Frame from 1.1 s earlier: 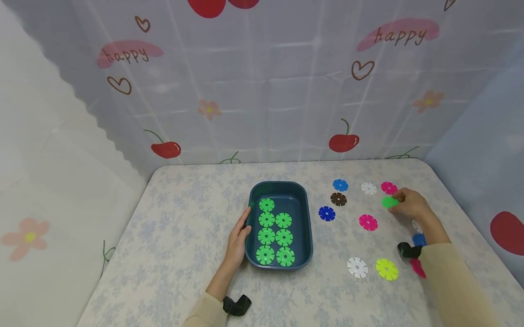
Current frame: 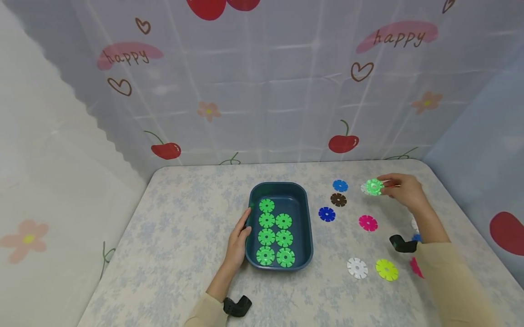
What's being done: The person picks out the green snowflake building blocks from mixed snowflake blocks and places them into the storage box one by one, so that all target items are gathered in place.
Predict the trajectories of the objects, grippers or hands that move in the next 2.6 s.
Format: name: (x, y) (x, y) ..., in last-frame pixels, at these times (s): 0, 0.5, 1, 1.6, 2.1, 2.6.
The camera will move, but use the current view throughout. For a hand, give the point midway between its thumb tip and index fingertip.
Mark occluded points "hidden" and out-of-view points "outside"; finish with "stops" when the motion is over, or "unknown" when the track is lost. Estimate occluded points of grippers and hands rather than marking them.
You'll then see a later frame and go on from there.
green snowflake block: (374, 187) (336, 181) (293, 189) (282, 200) stops
right hand: (380, 184) (342, 177) (298, 182) (286, 192) stops

